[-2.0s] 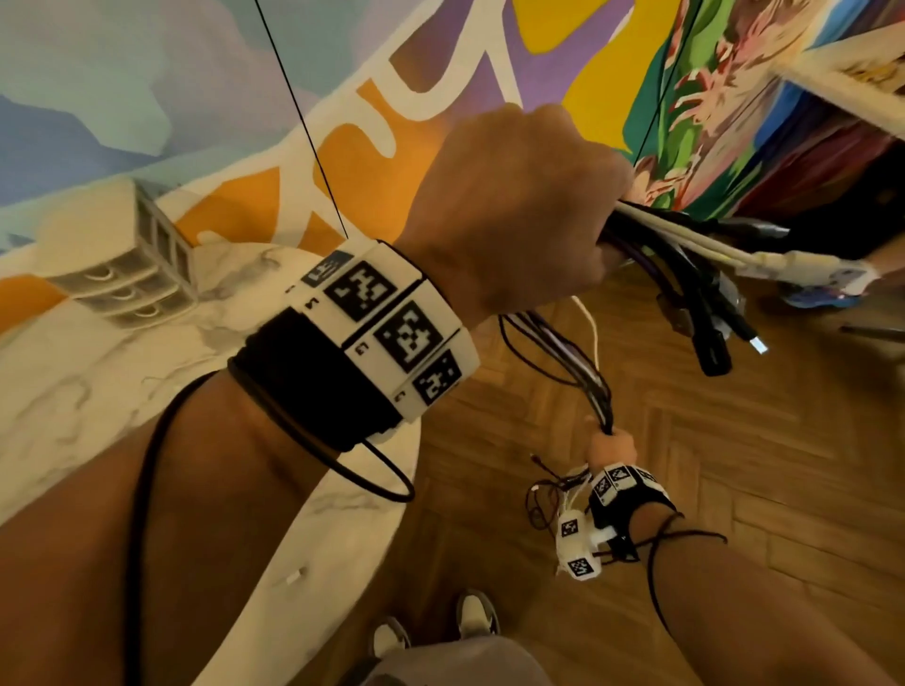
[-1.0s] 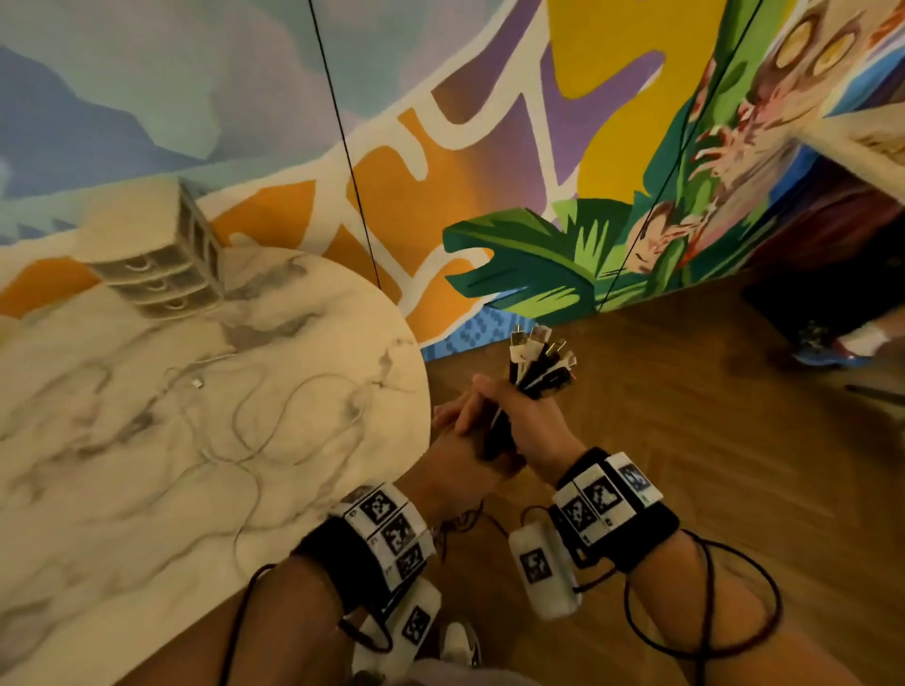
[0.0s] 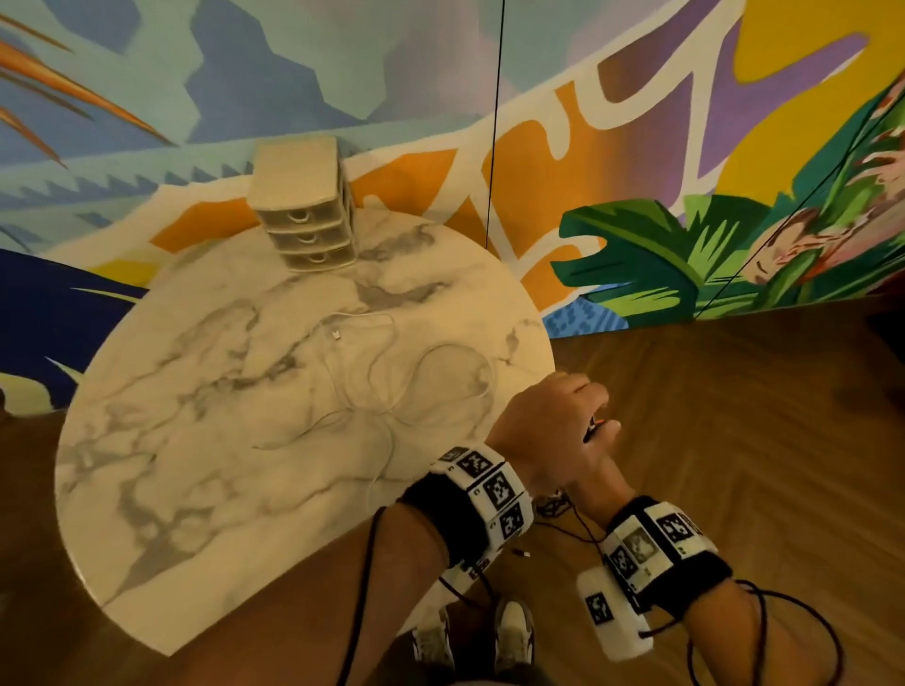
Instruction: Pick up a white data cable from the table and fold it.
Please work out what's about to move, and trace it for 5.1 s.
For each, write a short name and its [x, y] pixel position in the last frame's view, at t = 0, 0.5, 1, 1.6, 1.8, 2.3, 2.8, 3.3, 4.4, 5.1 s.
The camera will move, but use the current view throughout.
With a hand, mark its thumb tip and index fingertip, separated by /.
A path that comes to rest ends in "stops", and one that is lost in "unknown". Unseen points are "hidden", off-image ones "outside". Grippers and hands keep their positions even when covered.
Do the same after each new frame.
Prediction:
bundle of black and white data cables: [566, 488] [529, 439] [517, 456] [508, 450] [515, 441] [518, 439] [542, 401] [615, 351] [561, 344] [714, 249]
white data cable: [389, 389] [389, 389] [380, 400] [381, 388] [383, 384] [396, 384] [393, 383] [401, 363] [460, 391] [387, 222]
left hand: [616, 421]/[601, 405] [424, 435]/[420, 437] [435, 499]/[427, 504] [478, 429]/[479, 442] [483, 417]/[491, 427] [490, 402]/[506, 404] [500, 462]/[509, 463] [378, 398]/[371, 429] [449, 393]/[437, 410] [345, 216]/[326, 247]
right hand: [537, 442]/[536, 441] [497, 436]/[512, 461] [485, 447]/[480, 496] [469, 435]/[454, 473] [472, 437]/[469, 476] [467, 430]/[463, 434] [500, 385]/[510, 423] [569, 327]/[572, 367] [519, 333]/[497, 362] [652, 213]/[640, 250]

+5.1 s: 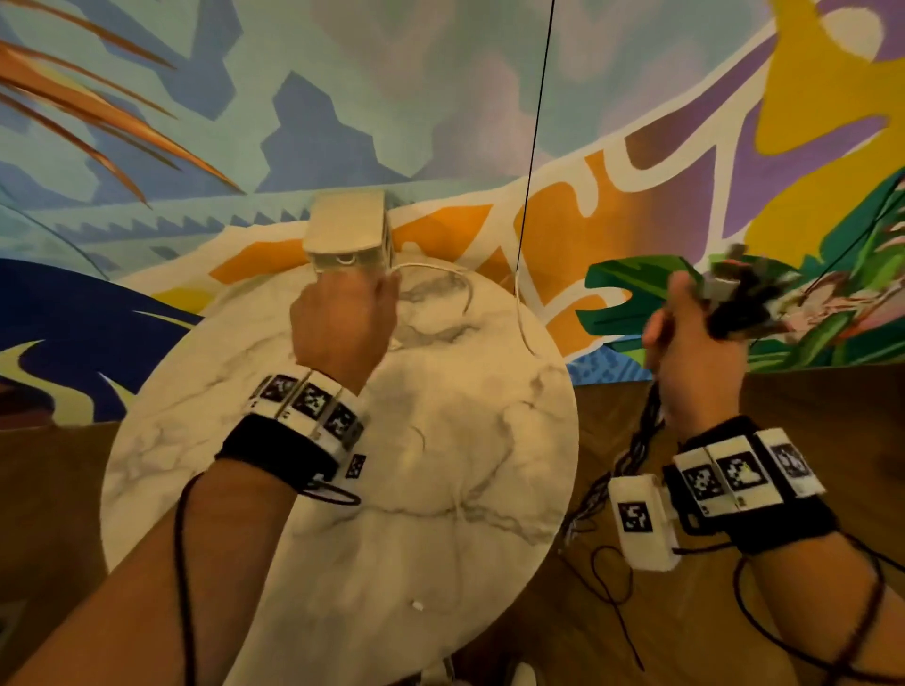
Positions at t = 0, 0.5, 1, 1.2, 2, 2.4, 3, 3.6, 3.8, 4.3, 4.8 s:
bundle of black and white data cables: [728, 314] [652, 343] [728, 364] [672, 364] [826, 401] [849, 483] outside outside outside outside [880, 358]
white data cable: [431, 272] [472, 375] [488, 344] [480, 297] [689, 419] [698, 508] [690, 522] [742, 614] [755, 636] [716, 680] [657, 621]
left hand: [399, 267]/[378, 292] [413, 435]/[421, 451] [341, 341]/[348, 373] [440, 299]/[428, 323] [594, 405]/[583, 465] [630, 549]/[612, 525] [562, 494]/[554, 507] [659, 503]/[656, 496] [902, 568]/[887, 524] outside outside
right hand: [672, 279]/[661, 311] [602, 329]/[577, 336] [706, 328]/[661, 333] [646, 334]/[601, 344] [789, 361]/[736, 370] [808, 437]/[754, 457] outside/[863, 506] outside/[904, 493] outside [785, 500]/[787, 507] [719, 537]/[725, 562]

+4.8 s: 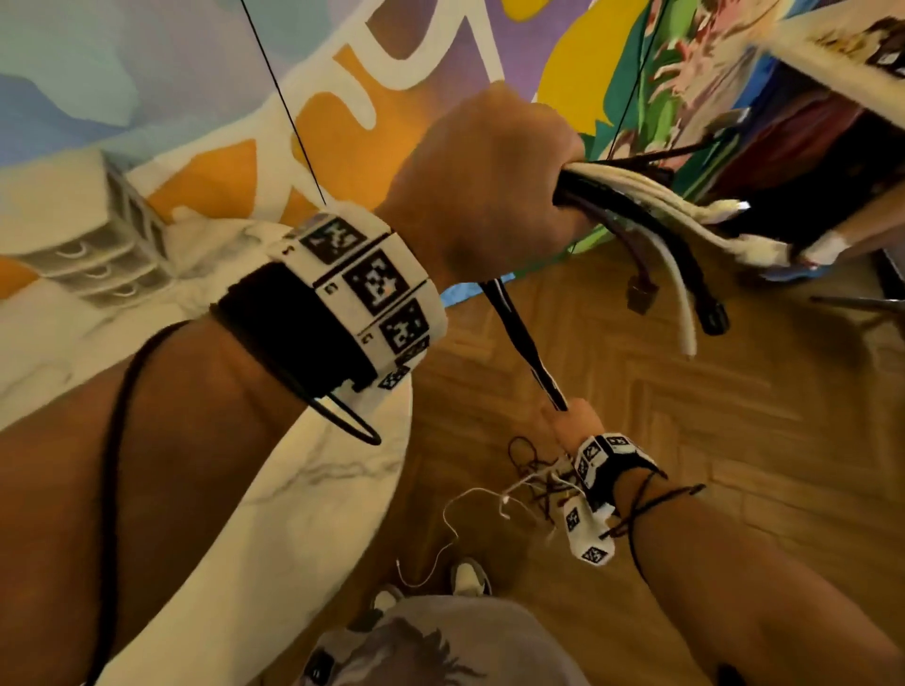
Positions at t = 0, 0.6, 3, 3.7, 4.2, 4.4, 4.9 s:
bundle of black and white data cables: [580, 198] [608, 94] hidden [424, 465] [430, 317] [422, 283] [410, 246]
white data cable: [460, 509] [469, 482] hidden hidden hidden hidden hidden
left hand: [621, 184]/[573, 191] [641, 49]/[589, 56] [462, 305]/[447, 323] [430, 288]/[419, 313] [436, 355]/[443, 339] [470, 313]/[454, 290] [415, 238]/[376, 272]
right hand: [540, 404]/[548, 423] [611, 294]/[604, 315] unknown

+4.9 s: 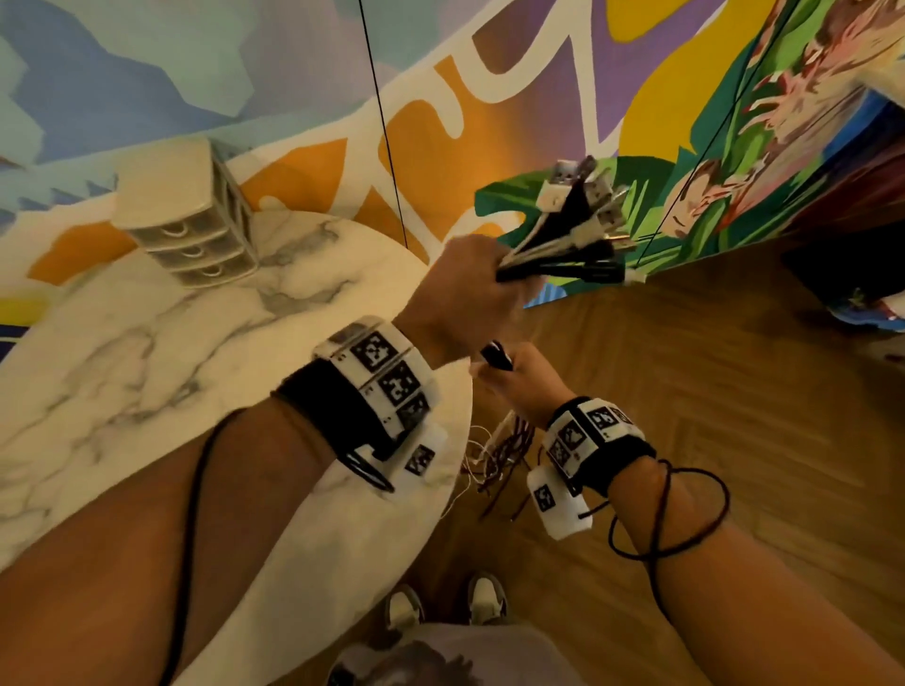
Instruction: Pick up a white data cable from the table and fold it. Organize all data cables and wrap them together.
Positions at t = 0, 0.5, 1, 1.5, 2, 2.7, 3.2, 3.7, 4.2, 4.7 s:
bundle of black and white data cables: [520, 272] [468, 263] [459, 271] [416, 260] [248, 293] [232, 344] [159, 286] [166, 276] [173, 334] [251, 400]
left hand: [537, 269]/[503, 301] [468, 222]/[442, 257] [450, 228]/[428, 266] [448, 246]/[411, 290] [290, 288]/[256, 305] [252, 331]/[257, 316] [199, 249]/[172, 297] [188, 237]/[173, 294] [71, 225]/[79, 299] [247, 431]/[243, 425]
right hand: [470, 369]/[487, 385] [575, 433]/[577, 453] [618, 407]/[624, 420] [434, 380]/[423, 335] [310, 388]/[302, 385] [92, 285]/[114, 314] [244, 355]/[268, 379] [276, 359]/[290, 360] [259, 363]/[303, 376] [271, 347]/[314, 361]

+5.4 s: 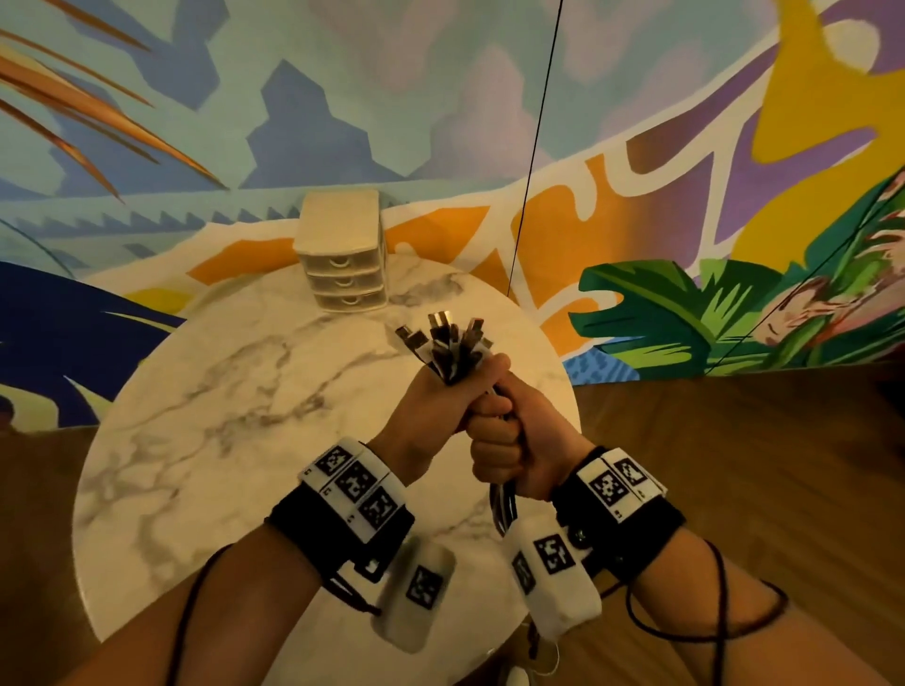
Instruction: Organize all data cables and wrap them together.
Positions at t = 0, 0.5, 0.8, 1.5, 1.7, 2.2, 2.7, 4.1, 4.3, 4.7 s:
bundle of black and white data cables: [455, 371] [441, 349] [452, 354] [442, 343] [439, 339] [420, 318] [408, 311] [442, 338] [441, 332] [548, 507]
left hand: [501, 353]/[493, 388] [469, 333]/[479, 358] [497, 334]/[522, 351] [478, 335]/[509, 333] [466, 325]/[501, 317] [463, 317]/[450, 349] [403, 296]/[371, 349] [451, 304]/[437, 347] [443, 291]/[426, 344] [547, 554]/[546, 559]
right hand: [479, 352]/[508, 412] [464, 384]/[491, 422] [481, 331]/[514, 385] [437, 393]/[463, 400] [439, 396]/[465, 412] [435, 428]/[471, 440] [493, 388]/[506, 401] [468, 433]/[495, 459] [512, 437]/[550, 468] [501, 470]/[540, 476]

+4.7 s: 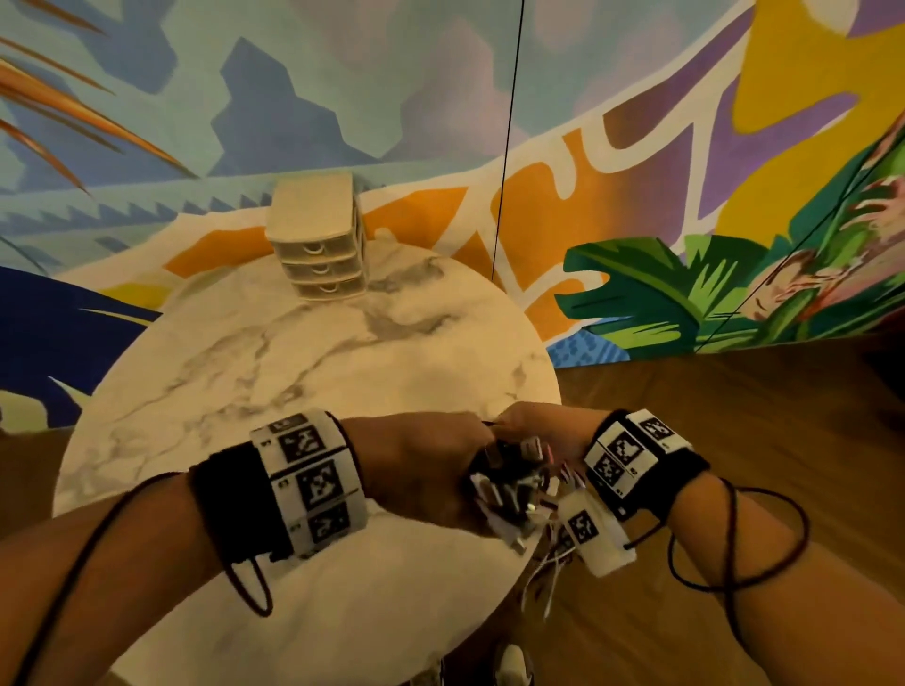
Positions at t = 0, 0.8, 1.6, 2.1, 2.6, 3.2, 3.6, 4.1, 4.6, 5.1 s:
bundle of black and white data cables: [512, 484] [423, 381] [422, 330] [414, 335] [434, 351] [462, 387] [477, 372] [412, 369] [405, 360] [409, 356]
left hand: [507, 530]/[504, 534] [403, 422]/[412, 406] [437, 331]/[434, 353] [461, 322]/[457, 325] [453, 341]/[472, 348] [482, 426]/[468, 431] [507, 389]/[492, 356] [437, 372]/[443, 367] [429, 364]/[451, 364] [438, 364]/[454, 369]
right hand: [469, 450]/[509, 453] [459, 326]/[475, 379] [454, 349]/[447, 395] [415, 398]/[415, 434] [418, 454]/[410, 449] [494, 416]/[517, 425] [489, 363]/[472, 374] [459, 383]/[431, 370] [407, 433]/[437, 334] [410, 397]/[436, 330]

